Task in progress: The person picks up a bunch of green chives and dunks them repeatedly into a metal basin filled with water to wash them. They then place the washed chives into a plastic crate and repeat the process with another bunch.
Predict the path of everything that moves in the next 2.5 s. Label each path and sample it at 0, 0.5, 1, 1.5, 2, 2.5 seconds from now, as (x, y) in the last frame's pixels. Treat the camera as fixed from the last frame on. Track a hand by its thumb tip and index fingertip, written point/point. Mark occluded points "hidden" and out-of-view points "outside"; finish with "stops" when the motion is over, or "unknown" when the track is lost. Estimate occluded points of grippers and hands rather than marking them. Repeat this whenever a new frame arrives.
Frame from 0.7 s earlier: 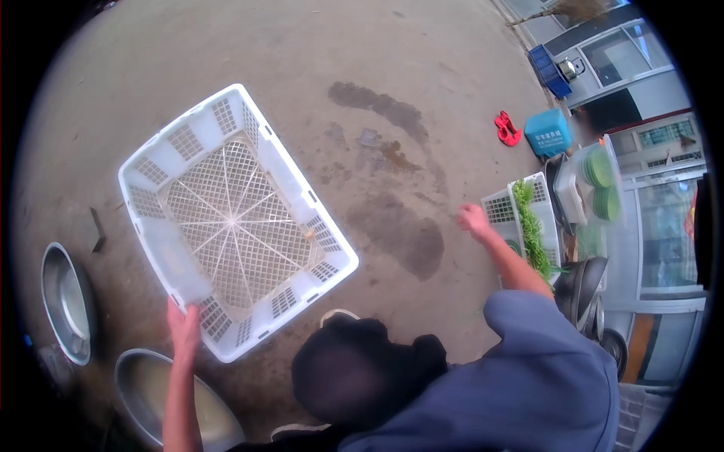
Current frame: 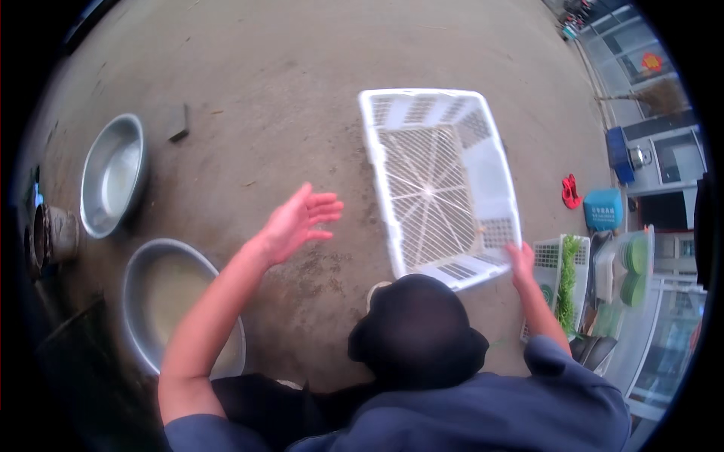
empty white plastic crate: (438, 190) (483, 219) stops
left hand: (313, 190)/(335, 200) (271, 215)/(273, 205) (197, 232)/(191, 217) (180, 431)/(168, 417) outside outside
right hand: (508, 247)/(508, 245) (477, 232)/(484, 207) (302, 226)/(298, 222) (345, 283)/(353, 276) (529, 299)/(516, 295) (581, 265)/(562, 269)

